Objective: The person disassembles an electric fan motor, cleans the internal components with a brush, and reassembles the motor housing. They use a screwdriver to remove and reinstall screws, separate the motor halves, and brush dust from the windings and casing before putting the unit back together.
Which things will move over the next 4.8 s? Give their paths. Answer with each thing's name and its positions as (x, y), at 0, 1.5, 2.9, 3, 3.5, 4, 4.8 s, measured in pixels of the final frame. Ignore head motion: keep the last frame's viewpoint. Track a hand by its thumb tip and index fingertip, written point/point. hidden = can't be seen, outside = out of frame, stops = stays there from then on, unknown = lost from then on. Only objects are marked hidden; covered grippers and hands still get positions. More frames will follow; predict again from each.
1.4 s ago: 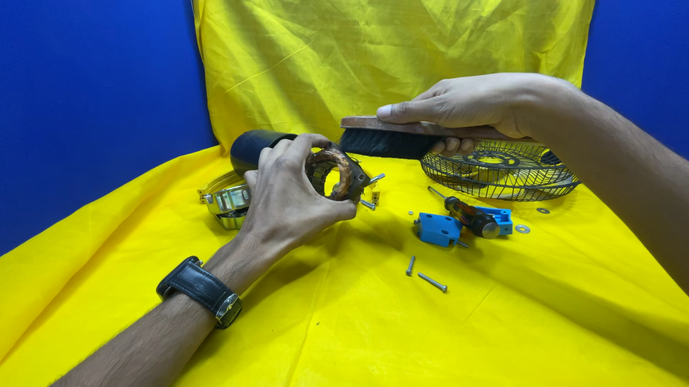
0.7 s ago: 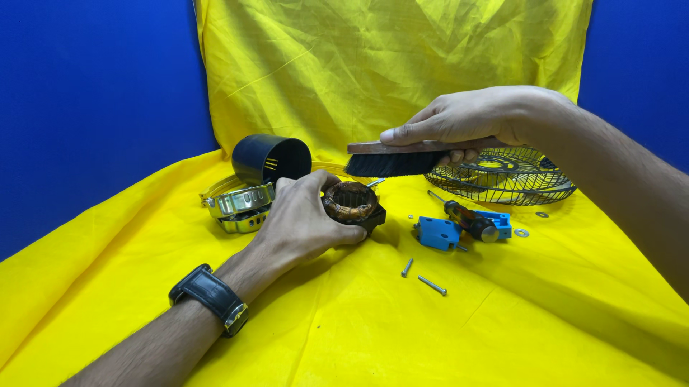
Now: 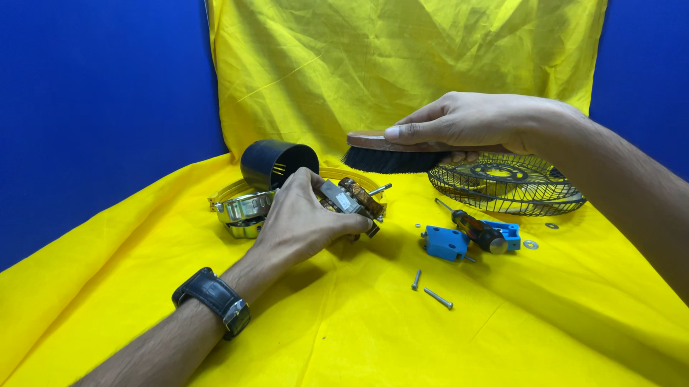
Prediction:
wooden brush with black bristles: (405, 151) (404, 135) (394, 169) (393, 167) (390, 173) (367, 120) (352, 123)
stator with copper windings: (349, 205) (361, 194) (324, 157) (322, 158) (315, 162) (312, 161) (346, 180)
left hand: (362, 223)/(321, 195) (380, 222)/(339, 178) (318, 140)/(312, 157) (317, 143)/(301, 157) (315, 147)/(291, 157) (303, 131)/(312, 160) (338, 151)/(328, 171)
right hand: (387, 136)/(393, 148) (377, 131)/(397, 117) (369, 137)/(400, 174) (373, 132)/(405, 170) (370, 144)/(405, 176) (371, 128)/(368, 90) (352, 141)/(361, 83)

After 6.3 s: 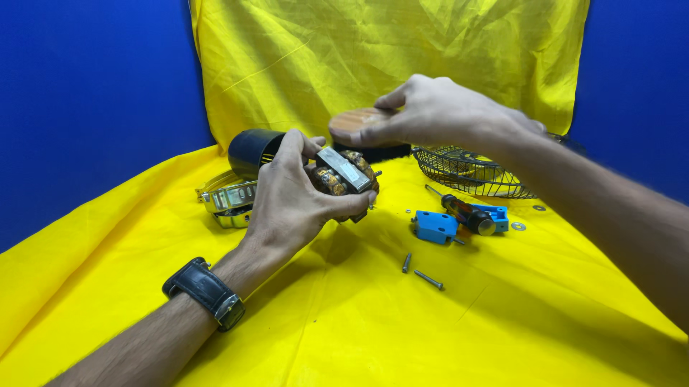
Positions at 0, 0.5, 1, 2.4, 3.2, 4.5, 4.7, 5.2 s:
wooden brush with black bristles: (377, 132) (425, 142) (399, 167) (394, 165) (378, 178) stops
stator with copper windings: (344, 177) (339, 179) (350, 198) (352, 202) (352, 217) (352, 217) (347, 213) (343, 213)
metal motor housing half: (229, 197) (229, 197) (229, 197) (229, 197) (229, 197) (238, 193) (243, 187) (229, 170)
metal motor housing half: (235, 219) (235, 219) (235, 219) (235, 219) (235, 219) (235, 219) (235, 219) (230, 205)
left hand: (370, 193)/(322, 156) (360, 178)/(304, 160) (374, 200)/(321, 179) (361, 221)/(331, 181) (350, 173)/(320, 156) (268, 194)/(214, 201) (266, 203)/(210, 204) (246, 190)/(213, 154)
right hand: (364, 140)/(385, 115) (413, 137)/(418, 143) (400, 172)/(402, 172) (400, 176)/(411, 181) (390, 169)/(401, 159) (356, 202)/(354, 176) (344, 238)/(341, 190) (339, 235)/(345, 192)

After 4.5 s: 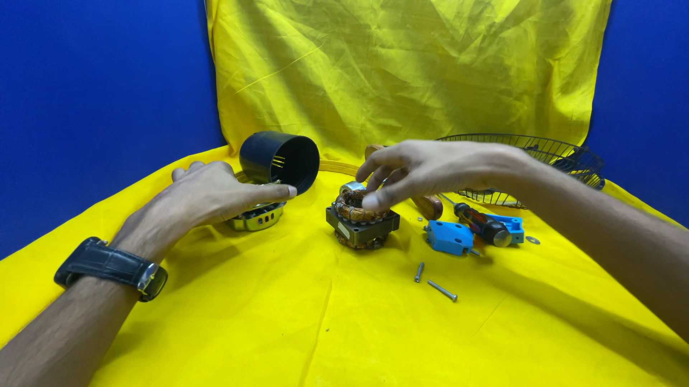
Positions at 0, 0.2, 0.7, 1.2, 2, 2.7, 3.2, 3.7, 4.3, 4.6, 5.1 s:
metal rotor with shaft: (353, 190) hidden hidden hidden (356, 186) (374, 165) (378, 126) (410, 129) (386, 156) (365, 181) (394, 141)
metal motor housing half: (253, 193) (258, 188) (247, 169) (217, 149) (293, 157) (320, 175) (341, 192) (359, 228) (362, 242) (350, 234) (276, 216)
metal motor housing half: (256, 218) (256, 218) (249, 205) (226, 201) stops
left hand: (281, 195)/(228, 200) (279, 204)/(224, 203) (260, 190)/(228, 154) (227, 156)/(207, 158) (318, 180)/(291, 140) (343, 196)/(315, 153) (362, 224)/(343, 171) (376, 272)/(366, 201) (376, 286)/(374, 210) (364, 273)/(367, 204) (294, 234)/(282, 198)
right hand: (370, 206)/(367, 180) (357, 242)/(353, 193) (351, 238)/(358, 195) (349, 237)/(352, 194) (375, 181)/(367, 174) (391, 159)/(387, 155) (397, 109)/(387, 103) (412, 93)/(418, 80) (384, 99)/(379, 65) (376, 125)/(367, 91) (399, 89)/(404, 85)

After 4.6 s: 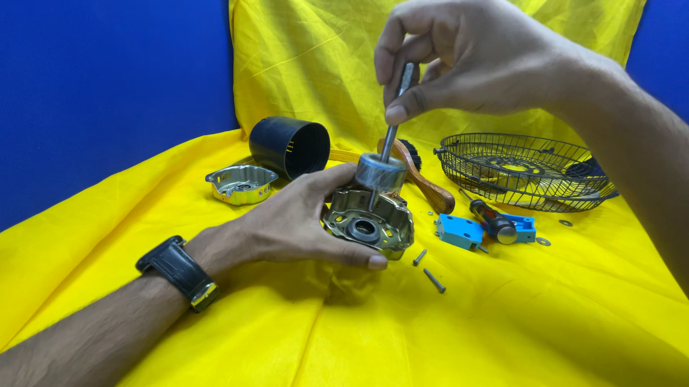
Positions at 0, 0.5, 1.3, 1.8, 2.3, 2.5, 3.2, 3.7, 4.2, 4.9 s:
metal rotor with shaft: (380, 173) (409, 136) (404, 153) (401, 154) (409, 124) (418, 116) (396, 197) (383, 220) (382, 225) (381, 241)
metal motor housing half: (367, 224) (290, 203) (282, 200) stops
metal motor housing half: (242, 184) (242, 183) (243, 181) (252, 129) (374, 184) (388, 212) (387, 251) (384, 263) stops
left hand: (376, 265)/(380, 197) (304, 223)/(293, 187) (256, 187)/(215, 191) (225, 97)/(266, 142) (360, 211)/(364, 154) (379, 247)/(381, 177) (363, 287)/(386, 199) (359, 309)/(385, 198) (366, 294)/(381, 202) (369, 303)/(387, 210)
right hand: (396, 117)/(389, 81) (419, 83)/(423, 79) (407, 98)/(411, 98) (403, 99)/(408, 98) (420, 56)/(423, 59) (425, 34)/(434, 36) (392, 127)/(402, 116) (388, 162)/(385, 154) (389, 166)/(390, 157) (369, 185)/(415, 183)

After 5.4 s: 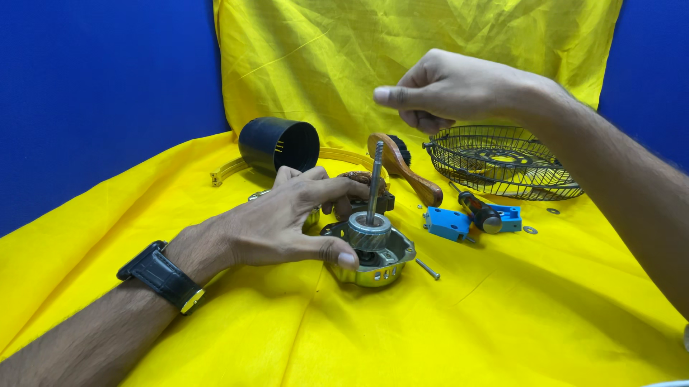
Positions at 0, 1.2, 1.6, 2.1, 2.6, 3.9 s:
stator with copper windings: (363, 192) (386, 132) (385, 109) (363, 159) (355, 217) (355, 239)
metal rotor with shaft: (368, 231) (364, 232) (363, 233) (364, 234) (363, 217) (363, 217)
metal motor housing half: (369, 256) (370, 261) (370, 261) (371, 262) (370, 264) (374, 275)
left hand: (354, 267)/(369, 199) (352, 254)/(341, 227) (346, 265)/(338, 226) (344, 267)/(342, 225) (336, 274)/(348, 196) (336, 282)/(344, 213)
right hand: (378, 101)/(421, 131) (408, 87)/(383, 121) (412, 63)/(378, 90) (395, 147)/(364, 128) (383, 214)/(359, 185) (383, 237)/(366, 205)

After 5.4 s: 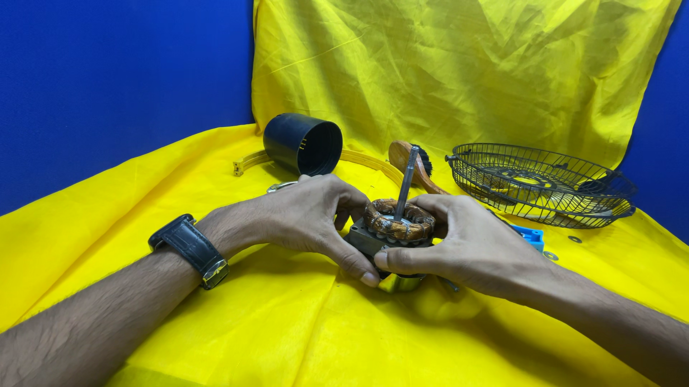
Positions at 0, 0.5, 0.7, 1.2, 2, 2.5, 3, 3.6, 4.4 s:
metal motor housing half: (282, 188) (282, 188) (282, 188) (282, 188) (282, 188) (282, 188) (282, 188) (282, 188) (313, 189)
metal motor housing half: (398, 281) (398, 281) (395, 274) (395, 276) (394, 277) (397, 278) (389, 276) (387, 275) (382, 272)
left hand: (366, 282)/(351, 244) (368, 282)/(346, 241) (373, 283)/(350, 235) (365, 274)/(375, 241) (368, 276)/(367, 249) (378, 271)/(376, 231) (370, 258)/(386, 220) (357, 248)/(371, 198) (321, 212)/(314, 164)
right hand: (387, 261)/(388, 233) (374, 265)/(394, 235) (386, 281)/(388, 224) (422, 260)/(394, 209) (413, 272)/(383, 217) (444, 282)/(392, 211) (425, 280)/(403, 208) (425, 281)/(402, 215) (447, 213)/(430, 194)

